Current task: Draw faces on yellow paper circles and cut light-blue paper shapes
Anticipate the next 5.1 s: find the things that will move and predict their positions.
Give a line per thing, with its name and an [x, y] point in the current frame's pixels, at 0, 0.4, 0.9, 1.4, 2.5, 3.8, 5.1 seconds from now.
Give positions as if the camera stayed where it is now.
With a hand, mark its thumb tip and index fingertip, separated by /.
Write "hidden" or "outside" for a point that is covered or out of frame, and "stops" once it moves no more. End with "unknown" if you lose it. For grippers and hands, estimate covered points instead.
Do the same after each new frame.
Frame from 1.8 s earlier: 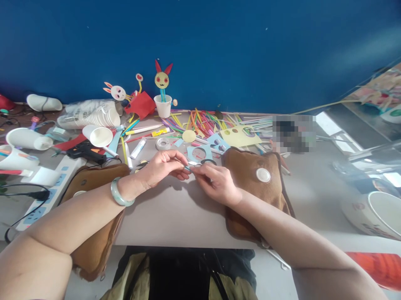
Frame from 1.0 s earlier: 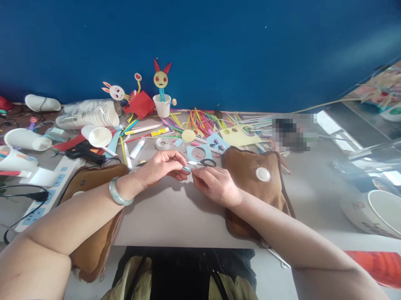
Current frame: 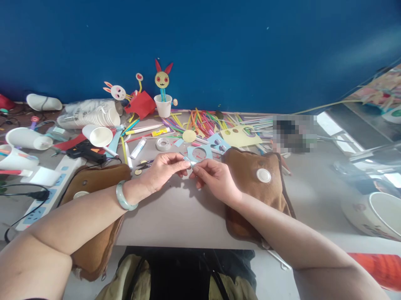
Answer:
small light-blue paper piece: [189, 162] [187, 160] [189, 163] [188, 162] [187, 163] [188, 163] [180, 152]
left hand: [191, 163]/[188, 169] [185, 154]/[182, 160] [190, 159]/[185, 166] [191, 159]/[185, 165] [187, 160]/[182, 165] [188, 155]/[183, 160] [182, 151]/[178, 153]
right hand: [192, 166]/[195, 173] [190, 169]/[194, 174] [192, 172]/[197, 169] [192, 167]/[196, 173] [189, 169]/[193, 175] [190, 168]/[196, 174] [209, 173]/[209, 168]

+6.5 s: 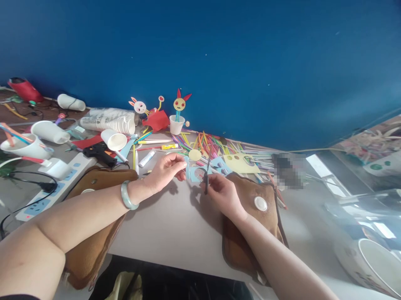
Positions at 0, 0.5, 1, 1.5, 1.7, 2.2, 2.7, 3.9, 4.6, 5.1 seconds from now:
black-handled scissors: [207, 175] [196, 185] stops
right hand: [203, 183]/[204, 182] [190, 197]/[198, 192] [187, 197]/[197, 193] [189, 195]/[199, 193] [189, 196]/[199, 193] [188, 196]/[199, 195] [189, 194]/[199, 195] [191, 190]/[200, 196] stops

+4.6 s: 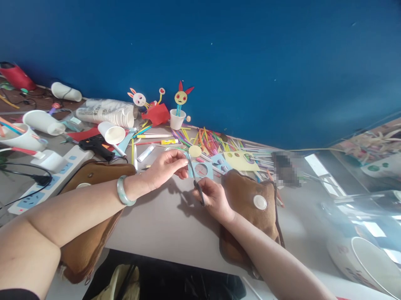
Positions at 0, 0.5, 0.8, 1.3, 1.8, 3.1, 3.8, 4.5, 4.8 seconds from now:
small light-blue paper piece: [190, 165] [190, 167] [190, 167] [192, 170] [192, 170] [190, 171] [188, 173] stops
right hand: [190, 189]/[200, 193] [192, 188]/[201, 193] [192, 189]/[201, 193] [190, 191]/[200, 193] [192, 190]/[200, 193] [193, 191]/[203, 193] [196, 191]/[207, 194] stops

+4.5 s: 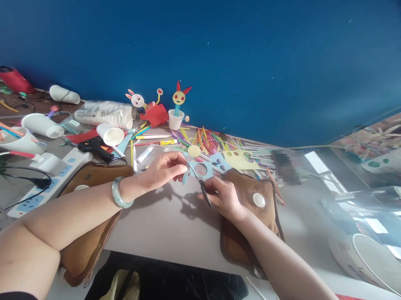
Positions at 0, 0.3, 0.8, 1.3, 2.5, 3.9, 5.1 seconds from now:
small light-blue paper piece: [186, 173] [186, 173] [191, 170] [195, 174] [196, 180] [191, 180] [197, 175]
black-handled scissors: [200, 182] [201, 182] [204, 172] [197, 188] [197, 195] stops
left hand: [187, 168]/[185, 171] [187, 168]/[186, 171] [191, 165]/[186, 168] [195, 170]/[189, 172] [200, 186]/[195, 182] [196, 181]/[188, 184] [197, 182]/[204, 179]
right hand: [197, 192]/[208, 193] [196, 192]/[208, 192] [201, 180]/[211, 186] [200, 191]/[204, 190] [197, 183]/[200, 188] [191, 186]/[195, 194] [199, 184]/[201, 192]

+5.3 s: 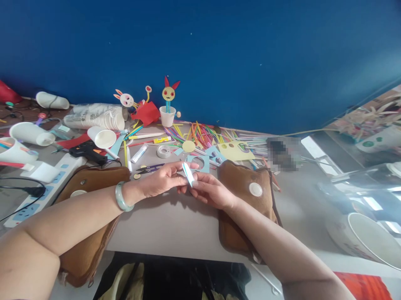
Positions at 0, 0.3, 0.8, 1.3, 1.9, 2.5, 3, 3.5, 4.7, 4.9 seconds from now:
small light-blue paper piece: [188, 173] [186, 172] [185, 174] [186, 174] [185, 171] [179, 160] [179, 160] [180, 161] [180, 162] [183, 165]
black-handled scissors: [190, 189] [190, 189] [190, 189] [190, 189] [190, 189] [192, 181] [193, 181] [193, 182] [199, 164] [201, 163]
left hand: [190, 179]/[197, 168] [190, 176]/[188, 172] [189, 170]/[181, 178] [188, 171]/[181, 178] [186, 168]/[181, 174] [181, 158]/[176, 165] [182, 159]/[176, 164] [183, 162]/[178, 167] [185, 164]/[179, 169] [186, 166]/[179, 171]
right hand: [192, 181]/[194, 187] [189, 179]/[195, 186] [186, 180]/[194, 187] [187, 180]/[194, 187] [189, 181]/[196, 186] [196, 185]/[201, 185] [199, 185]/[202, 184] [199, 186]/[202, 185] [201, 167]/[200, 172] [203, 165]/[200, 172]

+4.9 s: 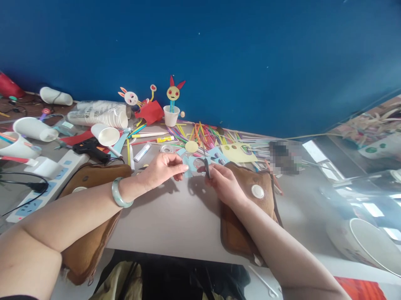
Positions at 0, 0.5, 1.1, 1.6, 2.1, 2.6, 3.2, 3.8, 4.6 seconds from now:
small light-blue paper piece: [187, 166] [190, 175] [191, 176] [183, 158] [181, 157] stops
black-handled scissors: [206, 164] [209, 171] [208, 172] [198, 178] [191, 182] stops
left hand: [190, 167]/[183, 172] [194, 176]/[185, 180] [194, 175]/[187, 179] [183, 156]/[178, 163] [182, 155]/[178, 161] stops
right hand: [207, 166]/[203, 173] [194, 180]/[195, 182] [191, 181]/[197, 184] [189, 193]/[192, 189] [186, 199]/[190, 197] [185, 198]/[191, 198] [185, 196]/[191, 198] [185, 191]/[190, 199] [184, 190]/[193, 198]

